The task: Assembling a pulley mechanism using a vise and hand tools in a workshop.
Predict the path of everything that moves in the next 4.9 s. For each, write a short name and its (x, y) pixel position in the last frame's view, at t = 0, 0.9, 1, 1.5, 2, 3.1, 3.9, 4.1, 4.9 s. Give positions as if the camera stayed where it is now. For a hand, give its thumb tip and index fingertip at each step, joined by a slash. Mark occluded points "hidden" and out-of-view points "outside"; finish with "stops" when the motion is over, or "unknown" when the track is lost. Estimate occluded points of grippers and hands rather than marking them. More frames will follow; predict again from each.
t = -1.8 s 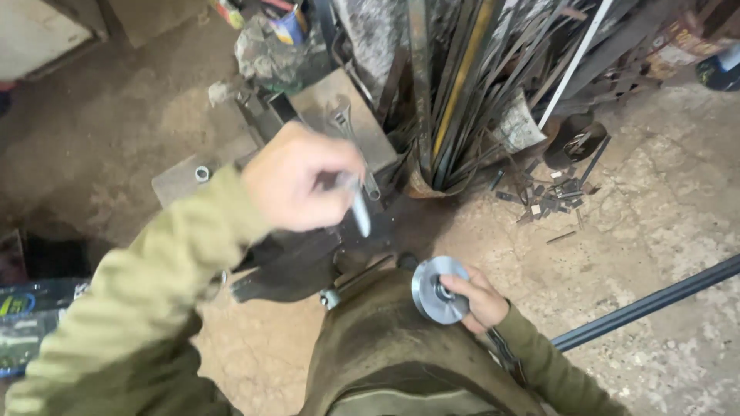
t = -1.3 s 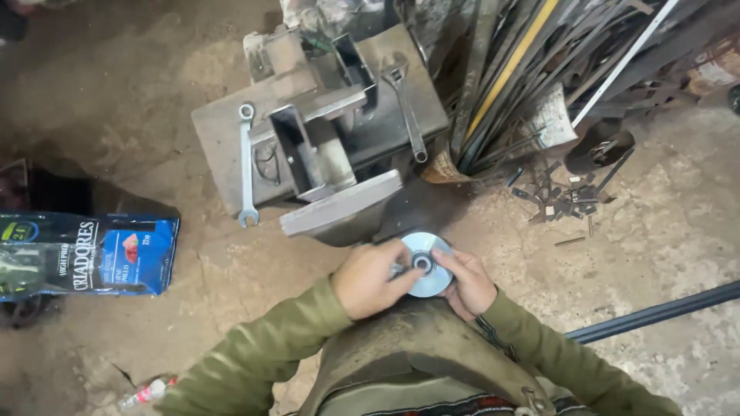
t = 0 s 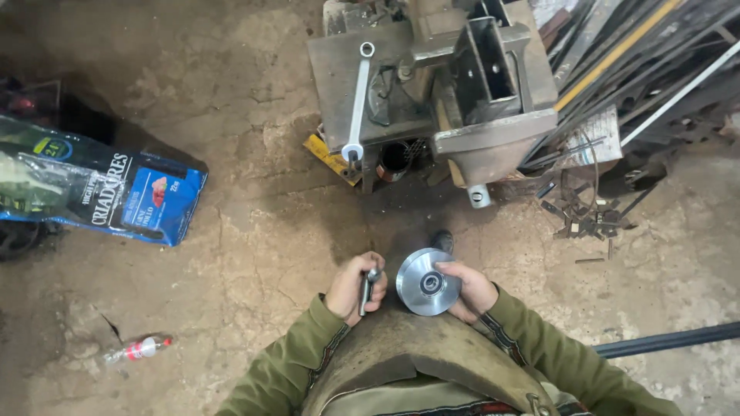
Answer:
silver pulley wheel: (429, 282) (379, 190) (368, 168) (320, 116) (306, 113) (275, 79) (321, 89) (316, 77) (316, 77)
steel hex bolt: (367, 291) (343, 211) (340, 201) (286, 142) (254, 109) (244, 105) (268, 111) (272, 112) (274, 133)
steel hex bolt with nut: hidden hidden hidden hidden hidden (333, 145) (329, 133) (338, 132) (286, 109)
left hand: (369, 258)/(378, 266) (364, 193)/(373, 202) (353, 176)/(363, 193) (301, 118)/(305, 145) (274, 84)/(289, 112) (266, 87)/(282, 105) (310, 87)/(307, 106) (288, 89)/(288, 107) (282, 103)/(287, 125)
right hand: (441, 264)/(419, 266) (399, 191)/(379, 190) (391, 182)/(372, 179) (340, 143)/(330, 143) (325, 147)/(330, 137) (340, 133)/(325, 152) (327, 134)/(323, 130) (321, 130)/(324, 136) (270, 116)/(284, 101)

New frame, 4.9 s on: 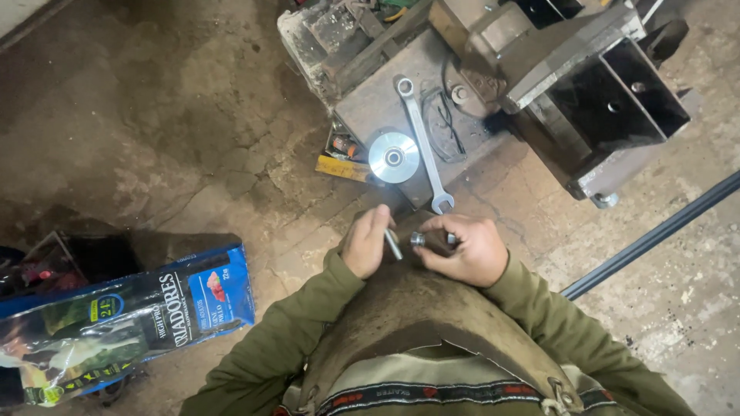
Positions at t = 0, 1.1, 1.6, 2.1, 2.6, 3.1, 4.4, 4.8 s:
steel hex bolt: (392, 244) (393, 249) (401, 249) (398, 227) (407, 229) (401, 225) (403, 226) (423, 223)
steel hex bolt with nut: (432, 239) (423, 236) (410, 231) (404, 244) hidden hidden hidden hidden
left hand: (386, 210)/(396, 226) (393, 215)/(401, 224) (393, 211)/(415, 216) (381, 206)/(404, 217) (380, 208)/(393, 212) (399, 220)/(397, 211) (406, 221)/(399, 210) (423, 206)/(423, 201)
right hand: (419, 253)/(424, 231) (432, 253)/(433, 209) (412, 256)/(407, 201) (400, 258)/(402, 236) (429, 248)/(425, 228) (432, 244)/(433, 231) (472, 247)/(441, 222) (482, 249)/(465, 260)

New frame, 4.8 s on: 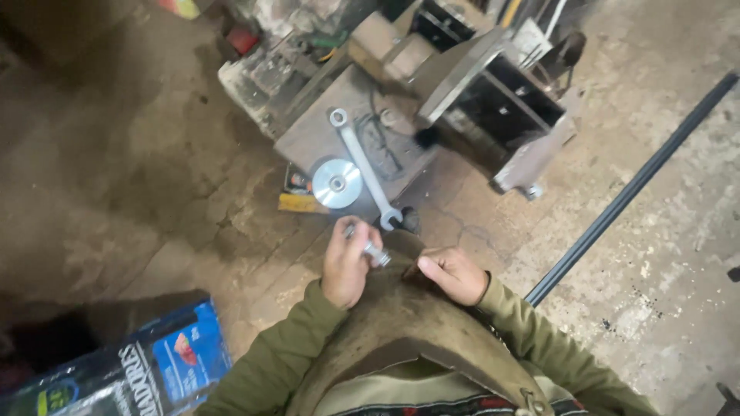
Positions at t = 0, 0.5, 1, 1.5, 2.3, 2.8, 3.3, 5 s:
steel hex bolt: (367, 245) (454, 217) hidden hidden hidden hidden hidden hidden
drilled steel channel bracket: (513, 104) (513, 104) (516, 96) (514, 106) (525, 113) (524, 111) (482, 257) (478, 270)
vise screw handle: (532, 191) (506, 205) (530, 189) (504, 202) (729, 176) (524, 195) stops
left hand: (363, 228)/(364, 224) (460, 174)/(466, 175) (532, 105)/(504, 106) (531, 115)/(497, 120) (541, 123)/(519, 140) (540, 131)/(534, 152) (500, 280)/(471, 252) (429, 298)/(449, 245)
right hand: (424, 260)/(414, 274) (516, 183)/(500, 183) (514, 192)/(500, 179) (502, 190)/(491, 187) (693, 214)/(624, 219) (538, 208)/(539, 206) (510, 93)/(527, 58) (686, 125)/(670, 28)

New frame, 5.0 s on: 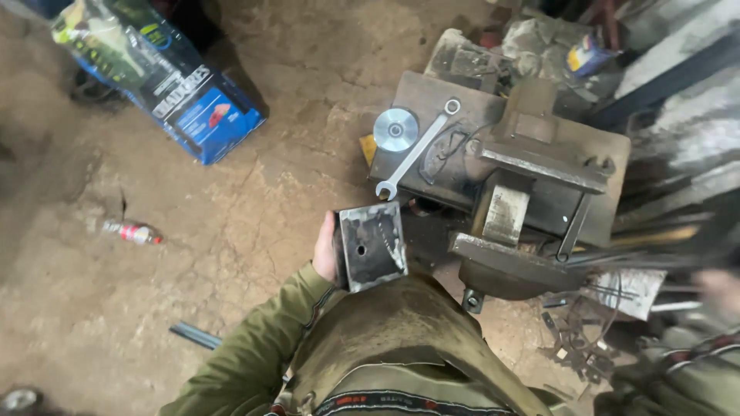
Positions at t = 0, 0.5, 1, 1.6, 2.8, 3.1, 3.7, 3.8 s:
drilled steel channel bracket: (370, 246) (309, 271) (317, 235) (329, 184) (234, 82) (237, 64) (274, 98) (286, 103)
drilled steel channel bracket: hidden (327, 267) (311, 260) (334, 239) (232, 144) (237, 130) (260, 147) (269, 149)
silver combination wrench: (419, 148) (419, 148) (419, 148) (419, 148) (419, 148) (420, 144) (437, 132) (438, 131)
dark adjustable wrench: (582, 210) (582, 210) (582, 210) (582, 210) (382, 157) (398, 152) (380, 136) (377, 121)
left hand: (327, 210)/(381, 213) (302, 211)/(349, 217) (269, 205)/(350, 226) (284, 186)/(365, 192) (191, 55)/(271, 109) (193, 40)/(275, 89) (238, 73)/(278, 104) (247, 85)/(278, 111)
right hand: (567, 273)/(625, 167) (287, 298)/(265, 222) (633, 194)/(641, 209) (578, 207)/(608, 215) (382, 169)/(401, 185) (392, 178)/(408, 185) (382, 157)/(393, 159) (386, 149)/(402, 146)

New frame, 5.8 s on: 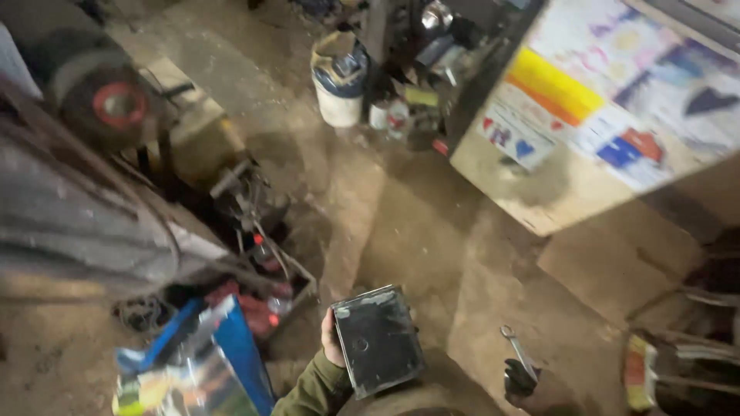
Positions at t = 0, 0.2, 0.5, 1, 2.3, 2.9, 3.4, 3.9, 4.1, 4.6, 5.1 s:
drilled steel channel bracket: hidden hidden hidden (242, 49) outside outside outside outside outside outside outside
drilled steel channel bracket: (377, 343) (340, 194) (311, 108) (258, 33) outside outside outside outside outside outside outside
silver combination wrench: (520, 352) (469, 247) (420, 146) outside outside outside outside outside outside outside outside
dark adjustable wrench: (519, 379) (463, 261) (410, 149) outside outside outside outside outside outside outside outside
left hand: (327, 305)/(382, 298) (299, 207)/(333, 199) (272, 131)/(296, 126) (219, 84)/(234, 77) outside outside unknown

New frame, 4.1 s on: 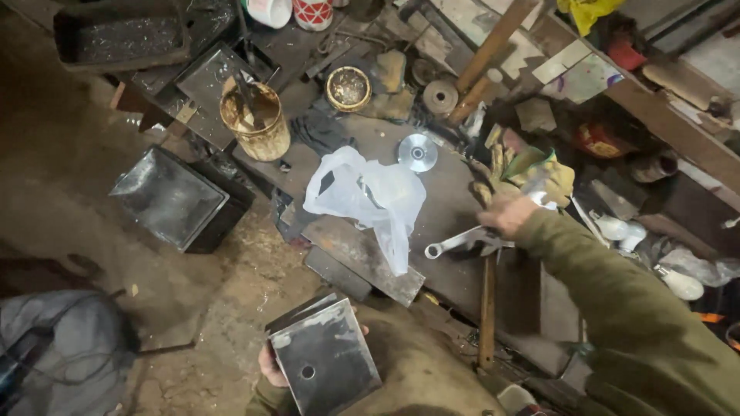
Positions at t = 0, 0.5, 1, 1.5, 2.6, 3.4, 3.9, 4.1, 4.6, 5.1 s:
silver pulley wheel: (417, 153) (417, 153) (417, 153) (417, 153) (420, 151) (368, 222) hidden hidden hidden hidden
drilled steel channel bracket: (303, 312) (303, 324) (349, 290) (453, 290) (441, 254) hidden hidden hidden hidden hidden
drilled steel channel bracket: (325, 357) (337, 369) (386, 333) (501, 294) (475, 239) stops
silver combination wrench: (465, 238) (425, 236) (467, 201) stops
dark adjustable wrench: (503, 229) (458, 204) (464, 192) stops
white plastic bag: (370, 201) (370, 201) (370, 201) (370, 201) (370, 201) (377, 171) (385, 182) (392, 182) (406, 174) (393, 169)
left hand: (273, 386)/(297, 365) (271, 363)/(298, 338) (316, 317)/(346, 300) (395, 264)/(411, 289) (327, 247)/(319, 236) (342, 186)/(346, 191) (333, 203)/(337, 207) (323, 201)/(322, 182) (376, 203)/(359, 157) (347, 186)/(355, 200)
right hand: (498, 224)/(487, 218) (454, 217)/(444, 214) (444, 309)/(417, 273) (471, 306)/(459, 285) (439, 174)/(446, 145) (376, 227)/(358, 188) (374, 193)/(378, 177) (378, 210)/(388, 179) (399, 225)/(395, 222) (363, 207)/(360, 189)

